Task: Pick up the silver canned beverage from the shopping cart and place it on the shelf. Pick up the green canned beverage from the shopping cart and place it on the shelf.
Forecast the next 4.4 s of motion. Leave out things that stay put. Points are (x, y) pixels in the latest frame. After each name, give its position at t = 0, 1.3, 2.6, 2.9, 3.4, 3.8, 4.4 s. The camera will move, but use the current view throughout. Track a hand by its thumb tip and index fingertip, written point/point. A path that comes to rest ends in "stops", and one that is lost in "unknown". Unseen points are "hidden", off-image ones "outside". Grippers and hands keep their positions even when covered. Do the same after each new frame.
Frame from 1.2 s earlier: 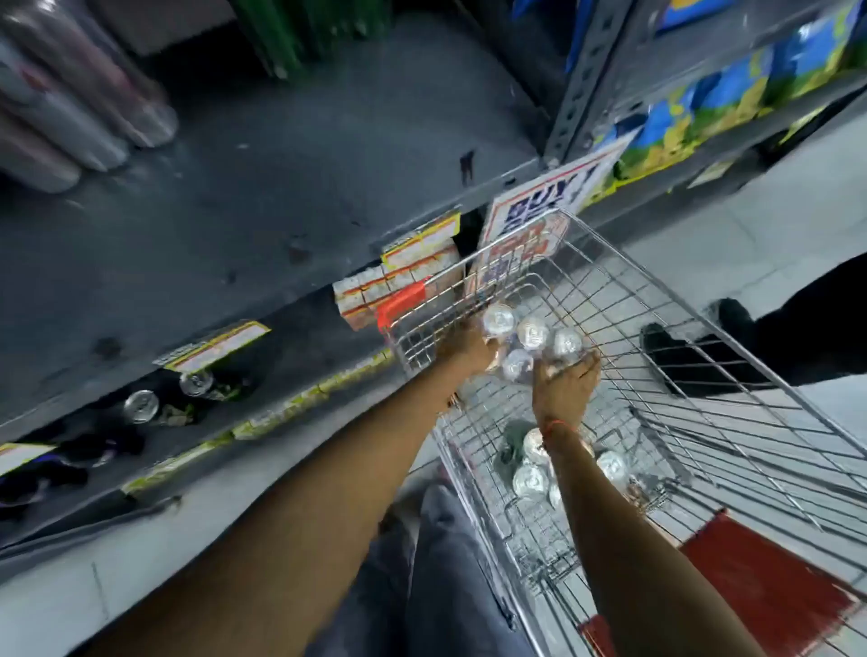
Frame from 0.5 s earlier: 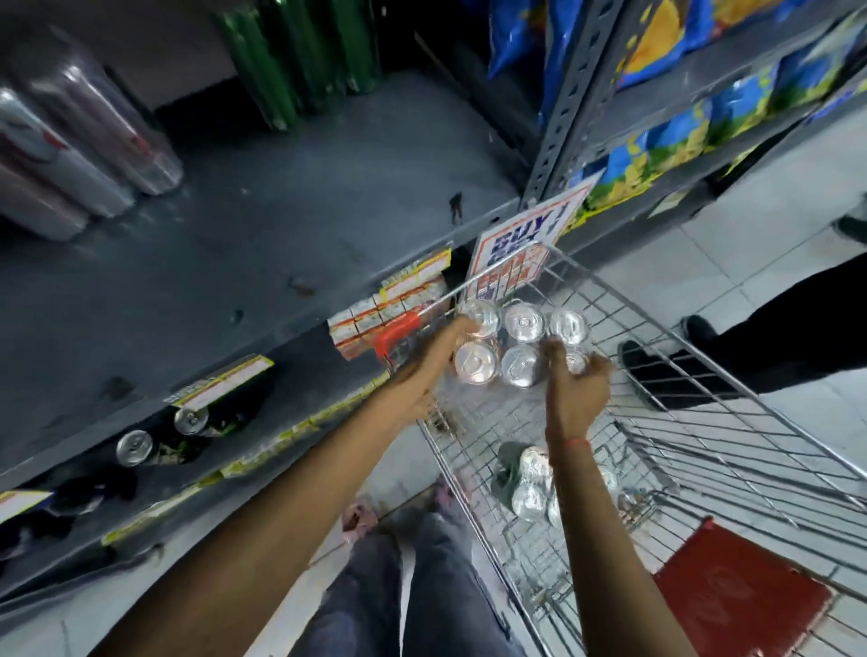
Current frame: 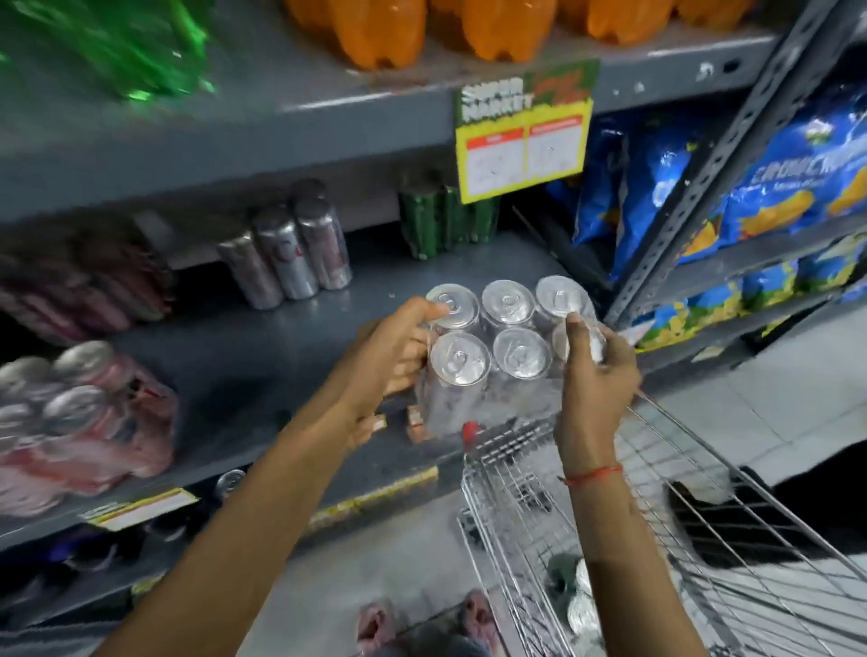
six-pack of silver cans: (504, 347) (317, 331) (281, 349) stops
six-pack of green cans: (576, 596) hidden (620, 590) (621, 495) (549, 298) (508, 278) (519, 282)
left hand: (446, 315)/(461, 342) (321, 380)/(265, 338) (613, 595)/(590, 577) (596, 502)/(582, 492) (518, 327)/(502, 320) (494, 291)/(471, 288) (506, 337)/(468, 318)
right hand: (575, 314)/(576, 319) (398, 321)/(404, 304) (648, 575)/(645, 616) (718, 480)/(674, 493) (653, 236)/(598, 258) (587, 222)/(546, 235) (586, 286)/(557, 281)

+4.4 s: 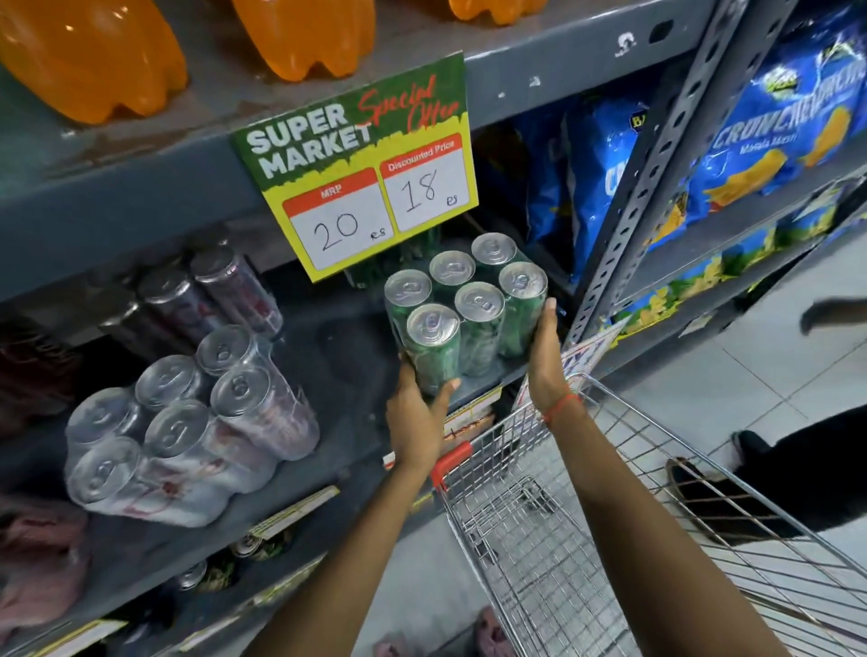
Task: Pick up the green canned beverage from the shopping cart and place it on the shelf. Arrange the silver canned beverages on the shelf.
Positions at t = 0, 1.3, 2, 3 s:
six-pack of silver cans: (190, 428) (190, 428) (262, 407) (266, 402)
left hand: (457, 376)/(414, 357) (232, 470)/(86, 474) (215, 507)/(172, 493) (219, 508)/(172, 490)
right hand: (543, 299)/(511, 295) (313, 384)/(335, 338) (279, 423)/(276, 414) (272, 426)/(274, 415)

